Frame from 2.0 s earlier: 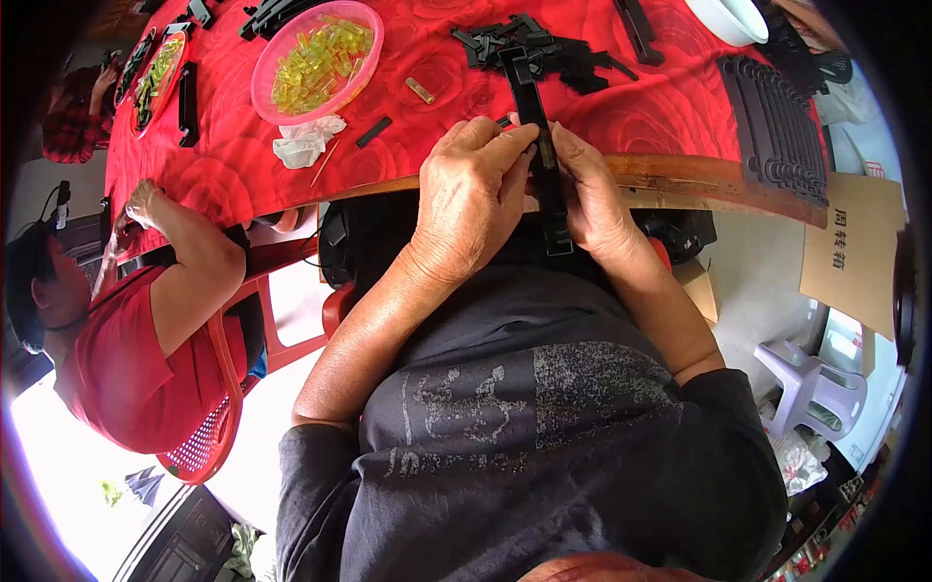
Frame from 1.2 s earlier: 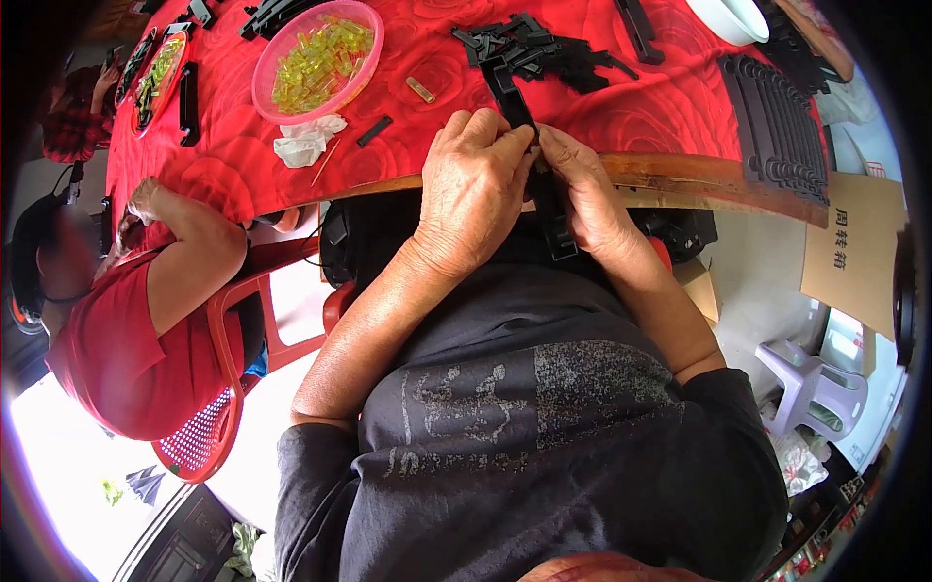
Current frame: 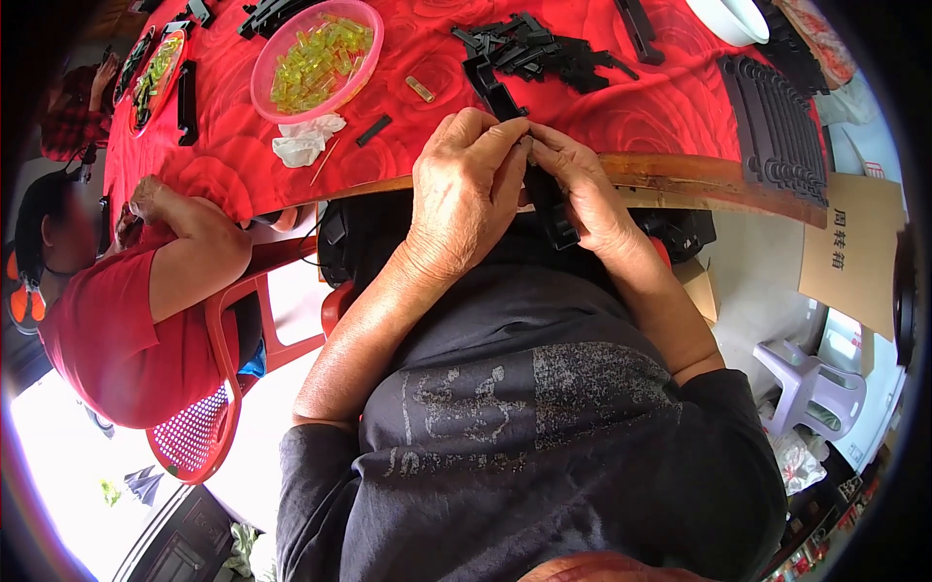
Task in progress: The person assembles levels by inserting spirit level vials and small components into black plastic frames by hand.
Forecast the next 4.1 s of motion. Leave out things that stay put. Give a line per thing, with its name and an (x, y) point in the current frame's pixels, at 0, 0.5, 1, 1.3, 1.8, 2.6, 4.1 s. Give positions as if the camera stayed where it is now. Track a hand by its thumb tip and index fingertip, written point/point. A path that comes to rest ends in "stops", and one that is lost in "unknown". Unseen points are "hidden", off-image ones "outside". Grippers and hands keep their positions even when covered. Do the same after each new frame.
black plastic level frame: (529, 157) (526, 161) (515, 158) (511, 161) (503, 155) (502, 153) (494, 164)
left hand: (519, 146)/(523, 122) (520, 152)/(521, 132) (498, 152)/(501, 139) (503, 171)/(516, 151) (505, 172)/(511, 159) (482, 163)/(482, 156) (479, 156)/(475, 156)
right hand: (534, 139)/(505, 126) (529, 154)/(501, 137) (524, 174)/(506, 121) (517, 171)/(504, 122) (512, 176)/(509, 166) (514, 180)/(505, 139) (527, 187)/(503, 149)

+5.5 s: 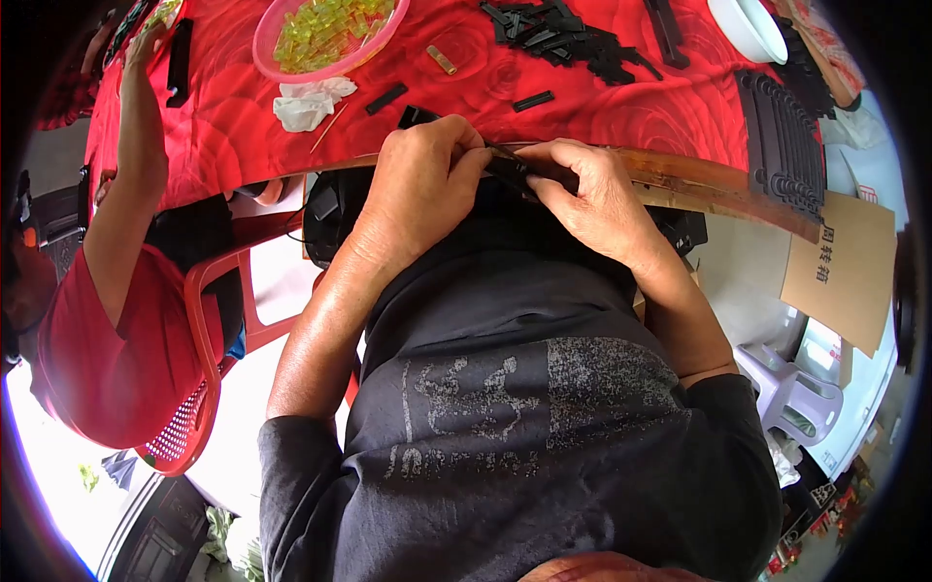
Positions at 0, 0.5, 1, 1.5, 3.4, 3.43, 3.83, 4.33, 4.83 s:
black plastic level frame: (495, 162) (501, 155) (496, 134) (503, 132) (512, 157) (513, 157) (509, 158) (502, 161) (503, 166)
left hand: (480, 152)/(471, 153) (486, 148)/(480, 152) (478, 126)/(477, 129) (490, 123)/(483, 122) (506, 140)/(493, 138) (505, 141)/(492, 138) (498, 147)/(490, 145) (490, 142)/(480, 138) (488, 144)/(479, 140)
right hand: (537, 175)/(518, 151) (536, 172)/(520, 154) (536, 147)/(518, 129) (538, 142)/(515, 120) (530, 175)/(518, 149) (530, 175)/(518, 149) (531, 175)/(518, 150) (524, 186)/(512, 155) (530, 191)/(512, 158)

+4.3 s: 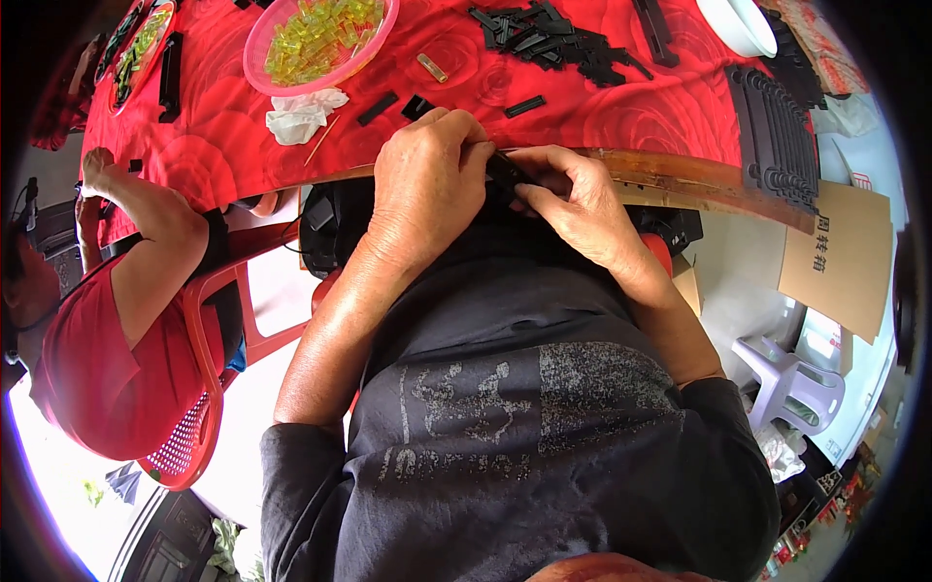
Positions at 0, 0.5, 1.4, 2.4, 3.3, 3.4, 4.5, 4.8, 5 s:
black plastic level frame: (497, 167) (497, 172) (499, 175) (504, 174) (509, 148) (509, 146) (511, 132) (516, 124) (518, 122)
left hand: (483, 148)/(474, 145) (482, 150)/(473, 147) (489, 156)/(478, 155) (495, 156)/(484, 155) (495, 153)/(462, 141) (501, 155)/(464, 139) (529, 180)/(494, 126) (524, 163)/(494, 97) (507, 134)/(458, 91)
right hand: (519, 191)/(506, 160) (525, 196)/(506, 164) (521, 203)/(502, 171) (517, 193)/(504, 171) (523, 170)/(518, 153) (522, 170)/(517, 152) (533, 150)/(532, 133) (536, 145)/(535, 130) (535, 142)/(534, 127)

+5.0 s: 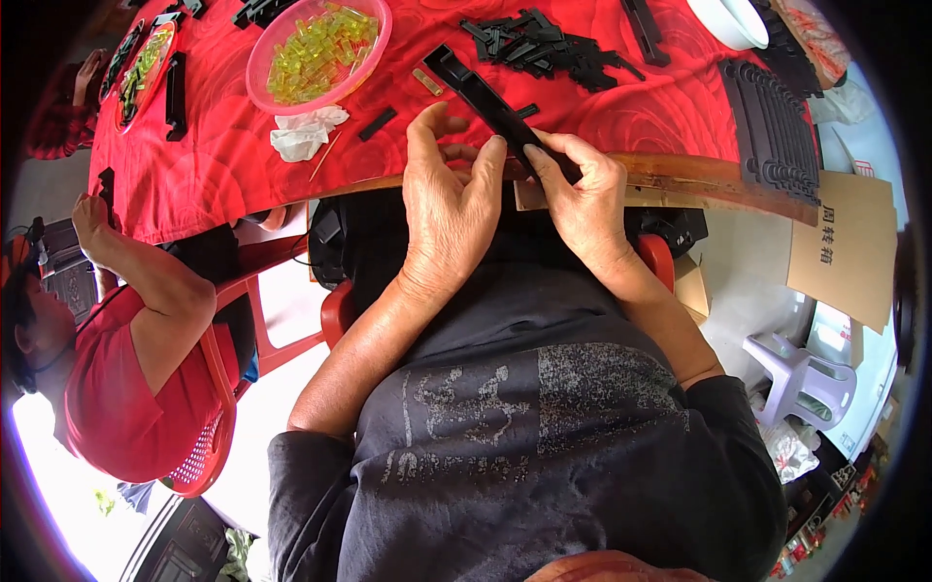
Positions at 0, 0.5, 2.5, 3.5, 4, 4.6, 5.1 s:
black plastic level frame: (511, 131) (505, 115) (537, 145) (561, 164) (555, 163) (547, 167) (541, 175)
left hand: (500, 144)/(450, 104) (505, 121)/(483, 96) (530, 147)/(523, 136) (564, 176)/(562, 178) (561, 161)/(561, 179) (552, 164)/(557, 195) (540, 155)/(555, 200)
right hand: (528, 149)/(527, 135) (518, 135)/(520, 116) (570, 118)/(543, 101) (603, 120)/(545, 104) (595, 121)/(534, 114) (583, 125)/(527, 128) (575, 126)/(520, 128)

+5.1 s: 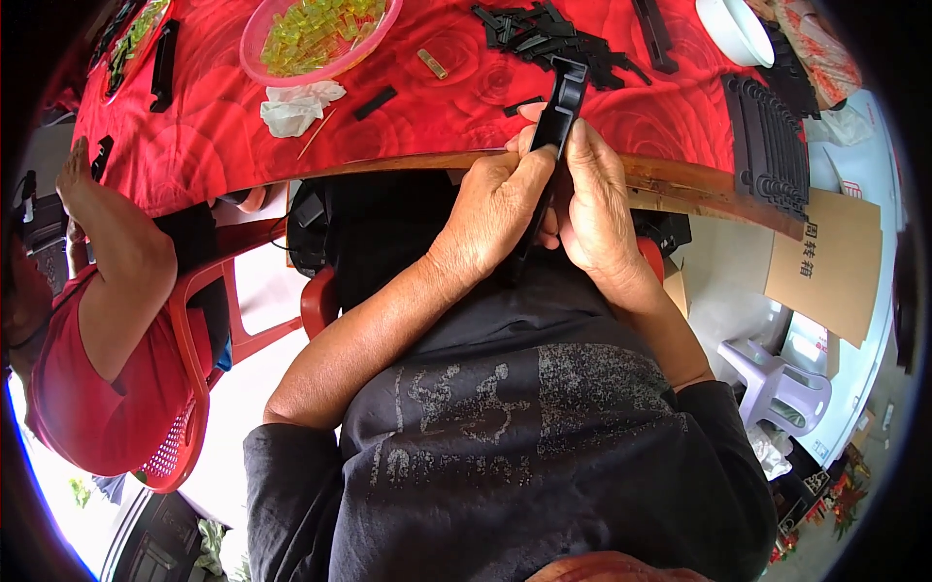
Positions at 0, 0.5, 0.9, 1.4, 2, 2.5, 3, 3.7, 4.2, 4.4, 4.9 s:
left hand: (546, 148)/(555, 196) (540, 148)/(556, 188) (545, 159)/(552, 188) (545, 183)/(550, 182) (539, 203)/(550, 189) (557, 236)/(542, 155) (546, 249)/(556, 188) (545, 253)/(550, 204) (544, 198)/(519, 168) (548, 198)/(529, 180) (544, 204)/(535, 185)
right hand: (586, 123)/(526, 119) (578, 124)/(521, 123) (580, 121)/(525, 120) (586, 127)/(527, 123) (598, 122)/(537, 112) (616, 112)/(556, 103) (610, 114)/(554, 106) (604, 118)/(548, 117) (607, 105)/(539, 104) stops

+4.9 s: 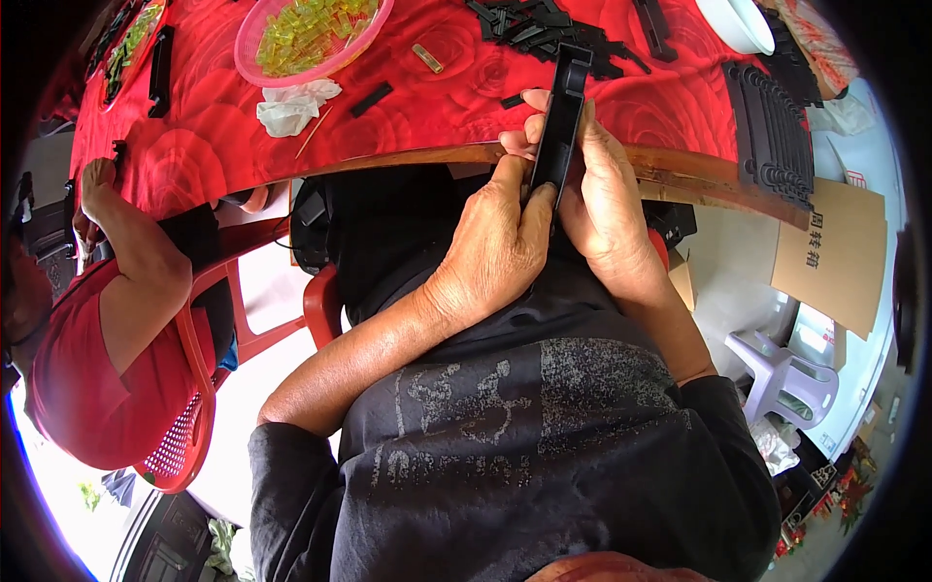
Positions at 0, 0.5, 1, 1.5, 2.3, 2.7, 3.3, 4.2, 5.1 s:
left hand: (545, 197)/(535, 178) (553, 182)/(561, 180) (556, 186)/(564, 186) (564, 185)/(576, 192) (564, 155)/(574, 161) (558, 149)/(570, 171) (547, 151)/(563, 183) (550, 164)/(568, 162) (519, 165)/(528, 111)
right hand: (604, 99)/(533, 100) (601, 101)/(538, 112) (596, 101)/(542, 116) (617, 108)/(554, 123) (612, 100)/(537, 115) (600, 107)/(538, 126) (578, 115)/(528, 133) (592, 110)/(527, 122) (607, 94)/(549, 96)

